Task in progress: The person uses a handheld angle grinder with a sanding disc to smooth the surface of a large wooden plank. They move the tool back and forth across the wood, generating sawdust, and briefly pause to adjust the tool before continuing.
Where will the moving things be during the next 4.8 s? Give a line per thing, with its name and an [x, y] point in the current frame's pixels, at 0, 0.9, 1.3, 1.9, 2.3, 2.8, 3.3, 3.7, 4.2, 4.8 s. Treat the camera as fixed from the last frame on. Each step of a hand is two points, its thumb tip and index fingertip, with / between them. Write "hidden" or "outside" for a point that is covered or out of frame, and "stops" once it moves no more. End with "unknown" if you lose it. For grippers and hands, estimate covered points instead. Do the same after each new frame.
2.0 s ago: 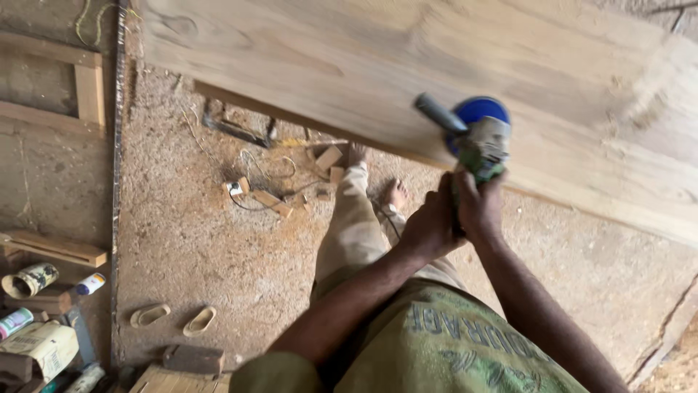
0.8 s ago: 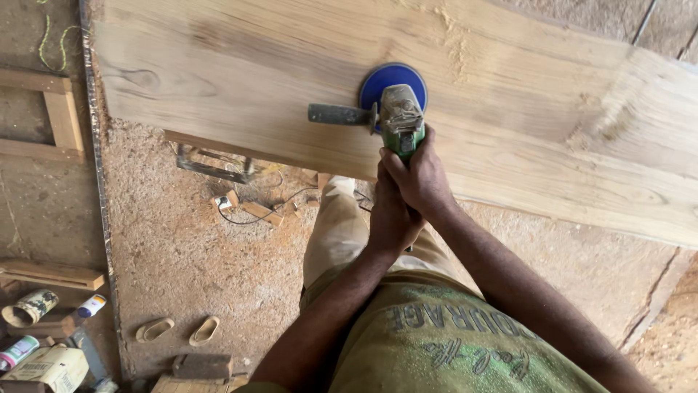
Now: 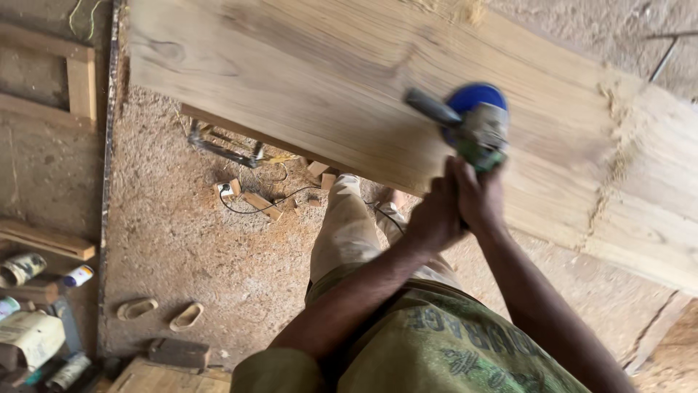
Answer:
green angle grinder with blue sanding disc: [481, 133] [248, 62] [180, 90] [192, 45] [177, 115] [160, 113] [162, 74] [191, 88] [243, 107] [160, 79]
left hand: [484, 212]/[448, 159] [301, 126]/[255, 104] [258, 116]/[203, 117] [272, 88]/[226, 81] [268, 129]/[231, 134] [249, 122]/[195, 126] [251, 109]/[199, 110] [266, 119]/[206, 121] [312, 150]/[255, 142] [234, 101]/[175, 107]
right hand: [461, 161]/[487, 151] [241, 101]/[271, 68] [193, 129]/[212, 81] [216, 84]/[236, 34] [195, 149]/[202, 102] [184, 142]/[192, 101] [175, 110]/[188, 59] [203, 124]/[217, 75] [247, 142]/[271, 96] [181, 110]/[192, 68]

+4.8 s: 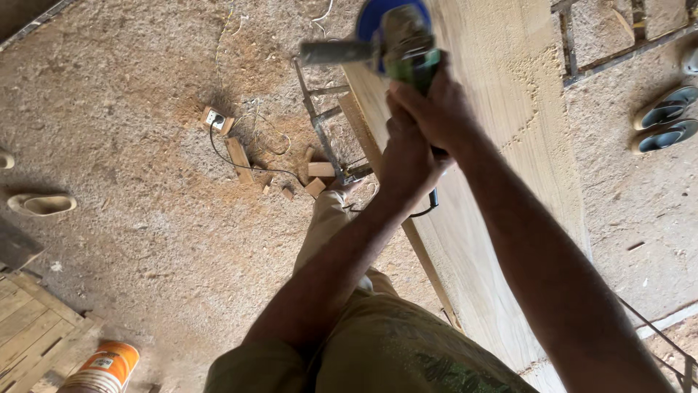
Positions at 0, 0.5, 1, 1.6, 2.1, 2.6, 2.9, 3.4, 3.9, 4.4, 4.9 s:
green angle grinder with blue sanding disc: [408, 48] [384, 118] [501, 249] [529, 325] [485, 98] [463, 42] [440, 60] outside [485, 59] outside [587, 184]
left hand: [456, 133]/[397, 84] [428, 205]/[381, 158] [491, 329]/[478, 273] [474, 379]/[494, 319] [482, 195]/[463, 122] [466, 151]/[435, 84] [466, 156]/[428, 99] [560, 86]/[517, 18] [504, 166]/[470, 119] [549, 115]/[532, 41] [540, 258]/[546, 186]
right hand: [394, 87]/[426, 60] [374, 156]/[409, 121] [479, 271]/[504, 258] [511, 329]/[520, 328] [457, 122]/[487, 116] [433, 78]/[469, 64] [414, 100]/[454, 77] [506, 12]/outside [454, 105]/[486, 93] [521, 22]/[545, 25] [559, 198]/[568, 200]

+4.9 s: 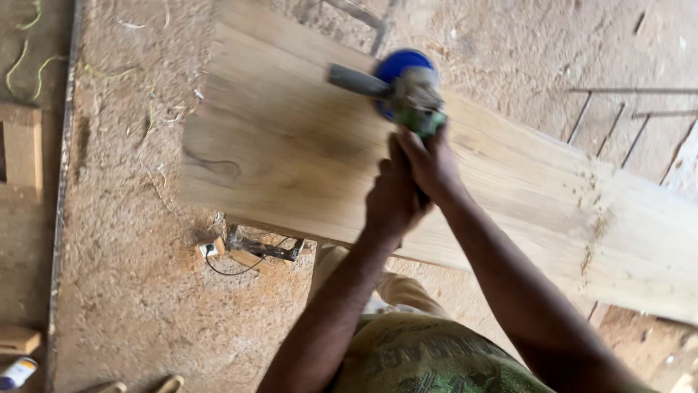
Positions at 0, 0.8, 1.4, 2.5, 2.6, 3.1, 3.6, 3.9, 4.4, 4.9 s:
green angle grinder with blue sanding disc: [418, 102] [352, 116] [400, 156] [354, 165] [401, 173] [550, 220] [381, 193] [441, 198] [585, 244] [444, 153]
left hand: [436, 187]/[385, 135] [386, 198]/[345, 161] [427, 228]/[389, 192] [403, 231]/[367, 200] [436, 241]/[398, 206] [529, 286]/[520, 229] [377, 237]/[405, 216] [444, 245]/[449, 226] [563, 300]/[559, 248] [478, 230]/[443, 189]
right hand: [405, 133]/[427, 117] [335, 155]/[363, 129] [386, 190]/[414, 168] [347, 202]/[375, 167] [389, 205]/[415, 176] [529, 228]/[548, 224] [374, 223]/[396, 192] [427, 228]/[447, 205] [571, 252]/[578, 248] [428, 185]/[445, 165]

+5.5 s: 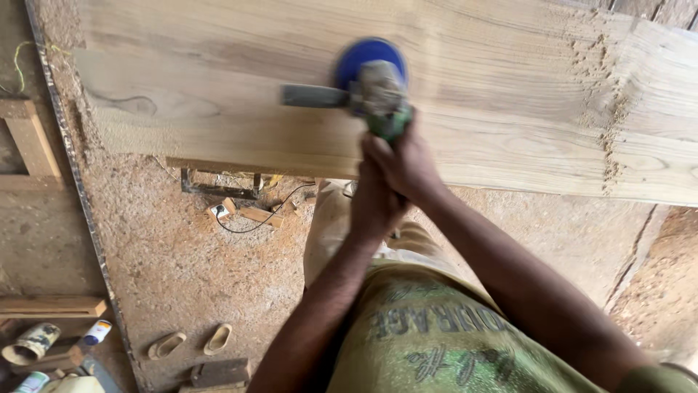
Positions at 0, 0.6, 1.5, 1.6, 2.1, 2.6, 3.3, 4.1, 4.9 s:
green angle grinder with blue sanding disc: [381, 94] [522, 139] [362, 30] [445, 37] [462, 50] outside [425, 65] outside [179, 157]
left hand: [422, 178]/[383, 139] [504, 217]/[484, 153] [420, 138]/[369, 88] [468, 146]/[427, 93] [468, 153]/[422, 81] [242, 75]/[174, 42] [422, 168]/[384, 88] [245, 42]/[175, 38] [246, 184]/[191, 191]
right hand: [368, 137]/[402, 109] [498, 155]/[521, 146] [352, 77]/[384, 52] [427, 79]/[451, 66] [441, 80]/[461, 70] [157, 34]/outside [407, 88]/[440, 75] [197, 33]/outside [205, 190]/[217, 137]

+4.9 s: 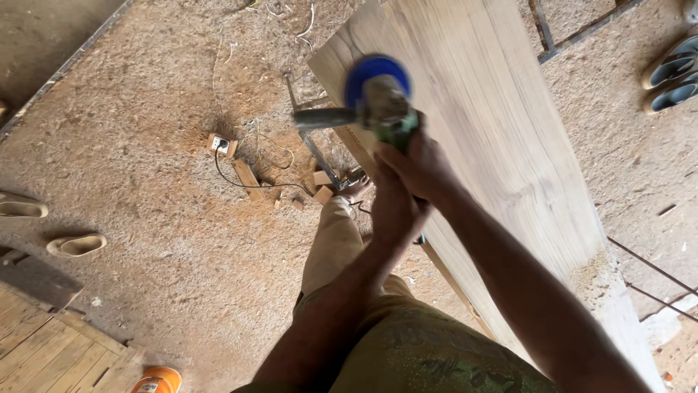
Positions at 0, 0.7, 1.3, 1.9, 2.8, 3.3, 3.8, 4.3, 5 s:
green angle grinder with blue sanding disc: [387, 109] [403, 71] [609, 266] [595, 276] [606, 264] [640, 346] [568, 243] [609, 319] [619, 269]
left hand: [430, 179]/[377, 145] [468, 147]/[429, 105] [583, 328]/[573, 280] [565, 333]/[557, 291] [588, 328]/[574, 278] [590, 376]/[613, 334] [565, 285]/[546, 270] [578, 368]/[572, 338] [587, 328]/[580, 282]
right hand: [379, 150]/[415, 116] [399, 112]/[431, 80] [576, 277]/[588, 277] [570, 289]/[579, 287] [577, 275]/[591, 275] [624, 346]/[623, 348] [551, 268]/[550, 253] [593, 326]/[599, 327] [596, 280]/[597, 279]

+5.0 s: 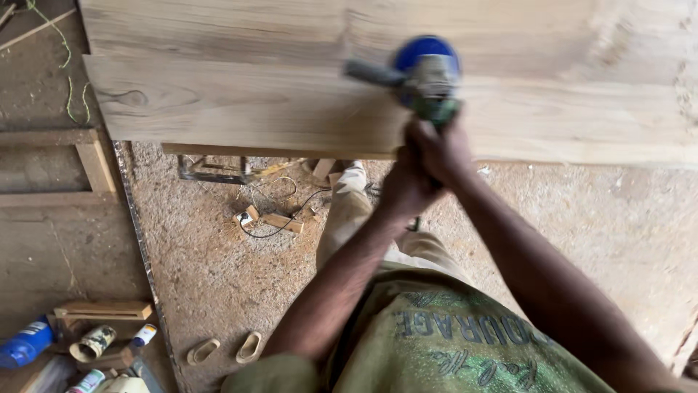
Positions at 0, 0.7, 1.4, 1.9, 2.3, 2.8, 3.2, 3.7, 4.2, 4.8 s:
green angle grinder with blue sanding disc: [433, 86] [231, 95] [486, 89] [628, 104] [576, 102] [312, 73] [325, 70] [637, 70] [356, 78] [468, 83]
left hand: [456, 173]/[419, 135] [310, 153]/[255, 127] [514, 168]/[466, 124] [618, 182]/[592, 127] [567, 186]/[535, 128] [314, 134]/[339, 117] [346, 134]/[356, 121] [599, 158]/[583, 93] [364, 142]/[384, 128] [486, 147]/[472, 129]
right hand: [417, 123]/[443, 110] [236, 133]/[269, 91] [472, 120]/[502, 100] [605, 126]/[628, 117] [548, 122]/[568, 116] [308, 111]/[342, 73] [329, 113]/[359, 79] [605, 88]/[602, 88] [358, 118]/[380, 93] [460, 116]/[485, 96]

